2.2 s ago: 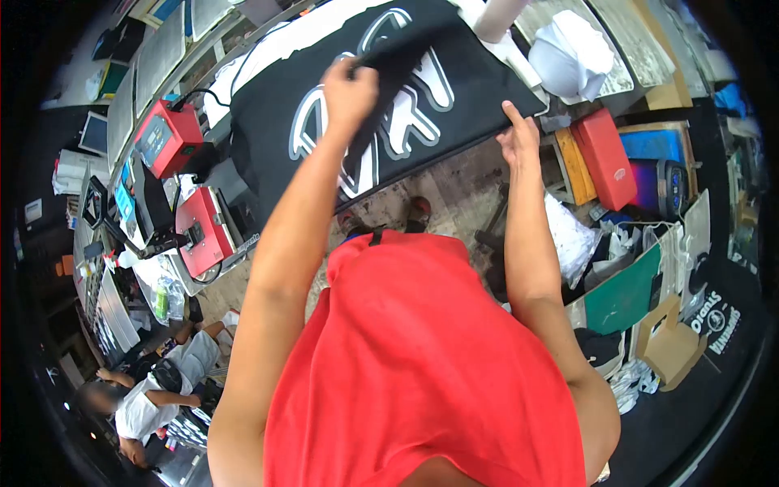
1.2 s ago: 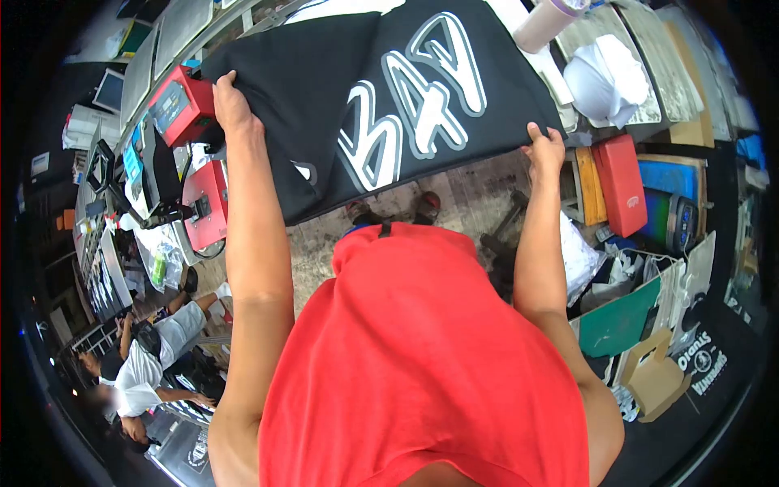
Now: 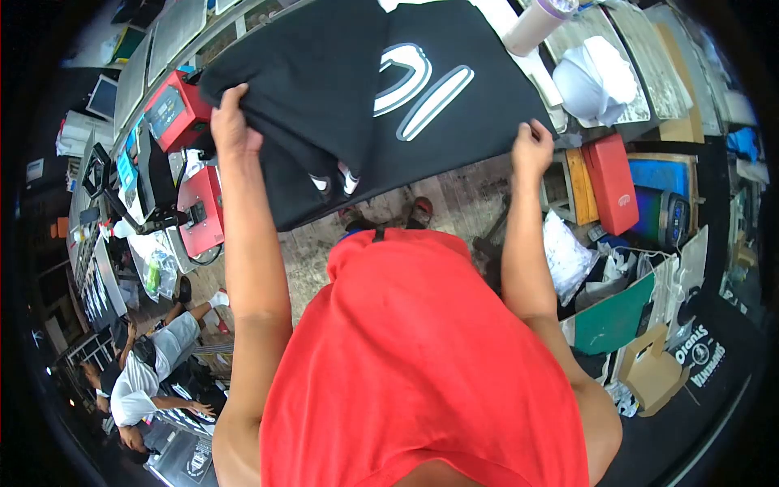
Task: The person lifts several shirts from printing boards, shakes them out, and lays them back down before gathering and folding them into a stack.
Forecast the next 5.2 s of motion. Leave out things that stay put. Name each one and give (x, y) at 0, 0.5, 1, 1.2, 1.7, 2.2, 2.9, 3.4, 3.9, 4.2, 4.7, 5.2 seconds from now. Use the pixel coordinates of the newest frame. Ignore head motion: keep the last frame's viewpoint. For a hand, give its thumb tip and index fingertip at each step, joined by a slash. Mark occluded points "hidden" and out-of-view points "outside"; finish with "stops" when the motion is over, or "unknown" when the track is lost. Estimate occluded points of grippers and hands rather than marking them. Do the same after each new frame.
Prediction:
black shirt with white BAD print: (292, 110) (279, 121) (291, 103) (334, 67) (399, 102) (386, 86) (387, 86) (384, 96) (391, 97) (394, 94) (383, 97) (385, 92)
second black shirt with white BAD print: (335, 103) (318, 108) (330, 92) (367, 84) hidden hidden hidden hidden hidden hidden hidden hidden
left hand: (244, 81)/(242, 70) (210, 97)/(216, 81) (220, 92)/(215, 81) (306, 112)/(315, 74) (444, 161)/(466, 131) (431, 127)/(449, 111) (433, 173)/(432, 168) (432, 186)/(433, 179) (410, 182)/(425, 171) (457, 94)/(417, 55) (436, 79)/(436, 62) (442, 95)/(457, 76)
right hand: (524, 120)/(534, 119) (533, 125)/(544, 129) (537, 129)/(555, 127) (502, 94)/(522, 85) unknown

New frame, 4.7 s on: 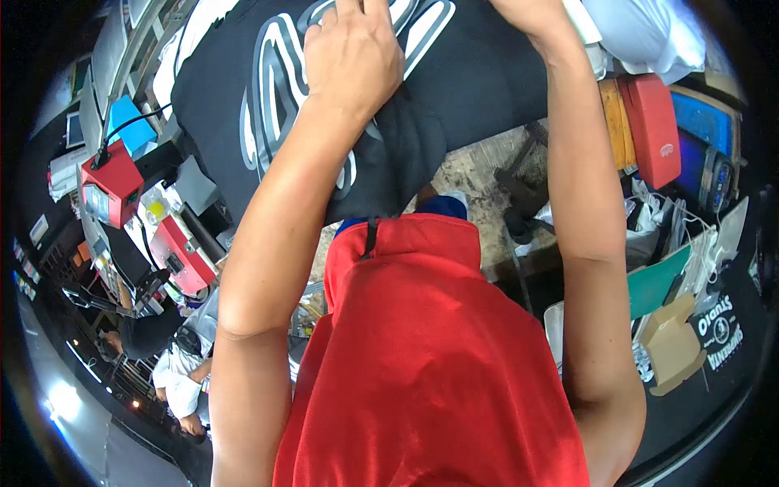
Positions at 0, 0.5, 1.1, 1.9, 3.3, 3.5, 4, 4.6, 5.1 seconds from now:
black shirt with white BAD print: (298, 97) (301, 86) (308, 79) (303, 75) (233, 100) (199, 116) (241, 115) (214, 130) hidden
left hand: (382, 37)/(373, 7) (399, 58)/(420, 20) (403, 61)/(431, 27) (389, 55)/(422, 20) (217, 146)/(196, 105) (299, 197)/(221, 157) (278, 206)/(252, 179) (222, 244)/(204, 229) unknown
right hand: outside outside outside outside (346, 28)/(360, 31) outside (389, 100)/(389, 10) (441, 91)/(389, 54) unknown

